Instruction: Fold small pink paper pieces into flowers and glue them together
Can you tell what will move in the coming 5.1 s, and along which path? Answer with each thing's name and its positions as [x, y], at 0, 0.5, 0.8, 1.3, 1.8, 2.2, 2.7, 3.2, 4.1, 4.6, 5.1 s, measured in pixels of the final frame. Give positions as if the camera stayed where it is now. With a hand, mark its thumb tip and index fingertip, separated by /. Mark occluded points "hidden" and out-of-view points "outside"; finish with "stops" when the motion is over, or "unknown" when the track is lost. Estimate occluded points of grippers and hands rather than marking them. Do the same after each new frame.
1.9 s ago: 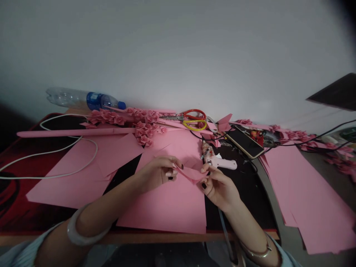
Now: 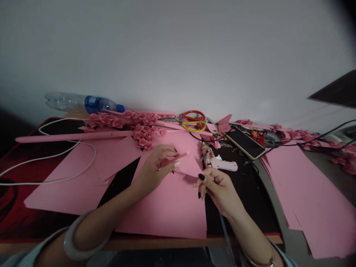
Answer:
small folded pink paper: [186, 165] [186, 166] [186, 166] [188, 167] [188, 163] [193, 164] [198, 168] [192, 172] [177, 168] [186, 173] [187, 173]
left hand: [180, 164]/[178, 158] [183, 171]/[180, 175] [183, 167]/[183, 161] [180, 163]/[178, 167] [178, 162]/[176, 171] [185, 168]/[181, 181] [189, 180]/[182, 191] [185, 174]/[180, 183] [171, 169]/[171, 180] [176, 180]/[178, 180] [182, 172]/[178, 192]
right hand: [200, 175]/[200, 182] [200, 176]/[200, 184] [200, 176]/[200, 182] [200, 176]/[198, 183] [201, 174]/[200, 181] [203, 175]/[204, 178] [209, 171]/[204, 189] [203, 175]/[200, 194] [184, 169]/[185, 185] [191, 175]/[192, 192] [194, 175]/[193, 193]

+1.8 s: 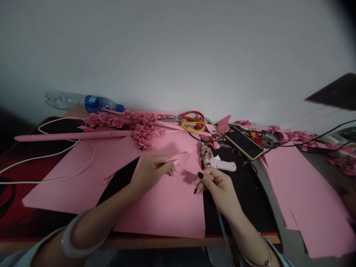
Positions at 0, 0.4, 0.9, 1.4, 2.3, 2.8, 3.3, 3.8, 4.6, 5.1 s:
small folded pink paper: [187, 162] [191, 164] [197, 168] [190, 172] [175, 167] [184, 173] [186, 173] [184, 165] [188, 160] [189, 162]
left hand: [177, 162]/[174, 171] [183, 167]/[179, 181] [188, 180]/[180, 190] [184, 174]/[179, 183] [169, 169]/[170, 179] [175, 179]/[177, 180] [181, 172]/[177, 192] [182, 165]/[177, 183] [184, 160]/[179, 182] [190, 164]/[188, 172]
right hand: [199, 174]/[198, 181] [201, 175]/[203, 178] [208, 171]/[202, 188] [202, 174]/[198, 194] [183, 169]/[184, 185] [190, 175]/[190, 191] [193, 175]/[191, 192] [191, 167]/[192, 182] [192, 160]/[187, 170] [190, 161]/[182, 163]

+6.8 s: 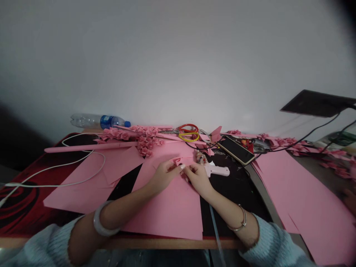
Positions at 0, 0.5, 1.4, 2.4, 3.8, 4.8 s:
small folded pink paper: [180, 162] [181, 160] [182, 166] [182, 164] [181, 166] [182, 174]
left hand: [185, 165]/[183, 168] [179, 160]/[179, 170] [180, 168]/[178, 177] [176, 166]/[177, 172] [182, 167]/[183, 162] [181, 166]/[188, 162]
right hand: [181, 164]/[185, 178] [185, 161]/[188, 169] [185, 164]/[187, 177] [182, 168]/[181, 179] [190, 165]/[193, 177] [182, 167]/[188, 181]

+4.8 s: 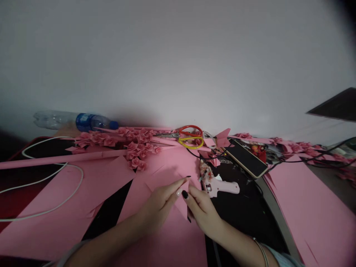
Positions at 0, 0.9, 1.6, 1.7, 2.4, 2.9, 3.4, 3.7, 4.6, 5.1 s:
small folded pink paper: [183, 199] [184, 192] [186, 193] [187, 193] [184, 189] [184, 189] [179, 191] [180, 205] [184, 214] [184, 204]
left hand: [182, 189]/[190, 178] [182, 192]/[185, 193] [183, 189]/[183, 208] [180, 185]/[182, 207] [185, 201]/[191, 192] [183, 197]/[180, 205] [185, 196]/[184, 205] [183, 211]/[183, 226] [185, 212]/[180, 233] [185, 208]/[184, 220]
right hand: [182, 191]/[189, 206] [183, 192]/[183, 203] [181, 193]/[179, 205] [180, 193]/[179, 207] [184, 189]/[189, 208] [186, 190]/[188, 203] [185, 189]/[191, 207] [180, 197]/[190, 211] [179, 198]/[191, 213] [183, 191]/[189, 212]

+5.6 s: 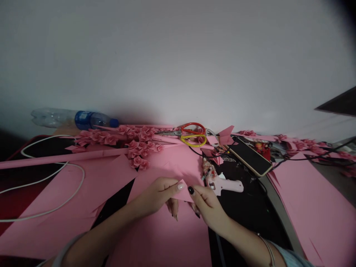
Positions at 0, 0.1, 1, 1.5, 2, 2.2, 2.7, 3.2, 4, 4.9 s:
small folded pink paper: [183, 192] [184, 191] [185, 183] [184, 189] [183, 190] [183, 188] [182, 192] [184, 199] [185, 196] [184, 196]
left hand: [186, 183]/[179, 201] [186, 184]/[175, 199] [169, 165]/[164, 186] [183, 187]/[176, 195] [183, 185]/[179, 189] [184, 183]/[186, 179] [187, 193]/[188, 191] [185, 201]/[186, 191] [183, 199]/[185, 188] [183, 198]/[183, 188]
right hand: [189, 188]/[194, 208] [190, 188]/[195, 208] [196, 183]/[199, 202] [193, 188]/[194, 209] [186, 194]/[190, 202] [188, 194]/[190, 186] [183, 197]/[188, 202] [187, 188]/[195, 198] stops

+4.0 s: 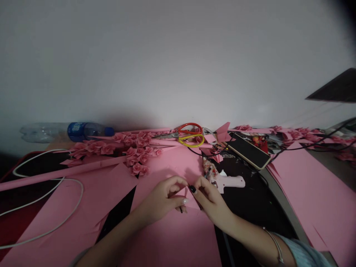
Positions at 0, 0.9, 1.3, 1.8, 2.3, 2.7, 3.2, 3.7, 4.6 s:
small folded pink paper: [189, 198] [188, 198] [188, 198] [189, 203] [188, 203] [188, 199] [186, 185] [186, 184] [187, 188]
left hand: [187, 201]/[188, 189] [187, 200]/[186, 190] [188, 201]/[187, 189] [191, 205]/[190, 189] [188, 212]/[192, 186] [188, 204]/[189, 174] [186, 192]/[181, 191] [182, 188]/[181, 190] [184, 194]/[190, 187]
right hand: [191, 188]/[197, 196] [190, 189]/[197, 197] [189, 191]/[195, 194] [186, 193]/[196, 205] [189, 194]/[201, 206] [192, 188]/[203, 204] [190, 188]/[195, 201] [189, 188]/[190, 200] [195, 184]/[198, 183]

